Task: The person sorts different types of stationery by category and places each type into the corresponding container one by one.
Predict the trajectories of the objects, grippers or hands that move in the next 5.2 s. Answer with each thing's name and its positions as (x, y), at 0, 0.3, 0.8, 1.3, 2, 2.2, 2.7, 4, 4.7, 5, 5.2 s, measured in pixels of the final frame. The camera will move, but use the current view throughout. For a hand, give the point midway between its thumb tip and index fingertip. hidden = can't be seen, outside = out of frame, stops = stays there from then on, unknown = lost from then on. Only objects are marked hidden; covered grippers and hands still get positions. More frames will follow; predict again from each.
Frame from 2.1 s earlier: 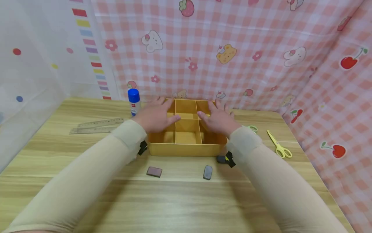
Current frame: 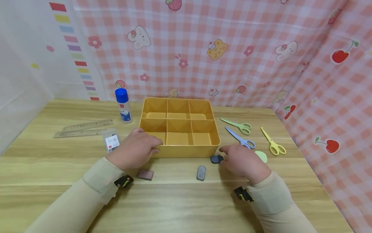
dark charcoal eraser: (217, 159) (217, 159) (216, 161) (218, 162) (216, 136) (214, 135) (209, 138) (205, 139) stops
right hand: (218, 155) (216, 158) (216, 162) (218, 163) (212, 138) (209, 136) (203, 136) stops

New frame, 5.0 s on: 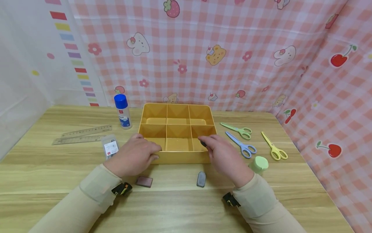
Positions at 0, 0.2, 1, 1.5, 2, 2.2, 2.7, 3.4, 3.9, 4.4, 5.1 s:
right hand: (201, 141) (201, 141) (201, 142) (198, 146) (192, 156) (192, 160) (192, 171) (195, 180) (197, 181) (197, 181) (194, 179)

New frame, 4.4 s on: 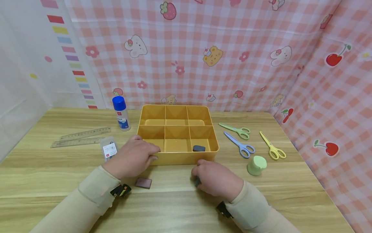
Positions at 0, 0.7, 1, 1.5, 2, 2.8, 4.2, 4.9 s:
gray oval eraser: (197, 181) (196, 179) (195, 178) (191, 169) (196, 155) (203, 147) stops
right hand: (196, 181) (193, 179) (191, 177) (188, 170) (193, 155) (198, 147) stops

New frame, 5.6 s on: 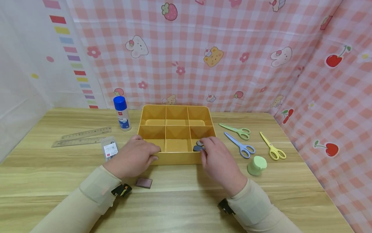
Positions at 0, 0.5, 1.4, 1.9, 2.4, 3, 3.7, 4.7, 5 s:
right hand: (200, 145) (199, 145) (200, 145) (214, 146) (237, 157) (246, 158) (252, 157) (251, 164) (251, 164)

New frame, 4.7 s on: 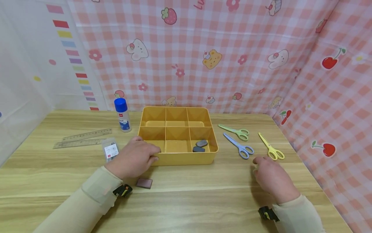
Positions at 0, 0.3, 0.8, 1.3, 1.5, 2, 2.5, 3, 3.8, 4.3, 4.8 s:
light green pencil sharpener: (255, 171) (255, 171) (254, 167) (253, 162) (253, 161) (255, 160) (247, 149) (230, 127) (196, 121) stops
right hand: (250, 164) (249, 164) (246, 163) (246, 160) (246, 161) (246, 159) (238, 146) (222, 127) (193, 122) (189, 125) (189, 125)

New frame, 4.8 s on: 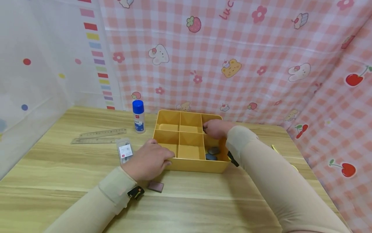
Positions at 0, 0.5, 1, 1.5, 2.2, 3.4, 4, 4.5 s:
right hand: (202, 131) (201, 128) (213, 121) (233, 123) (247, 131) (269, 154) stops

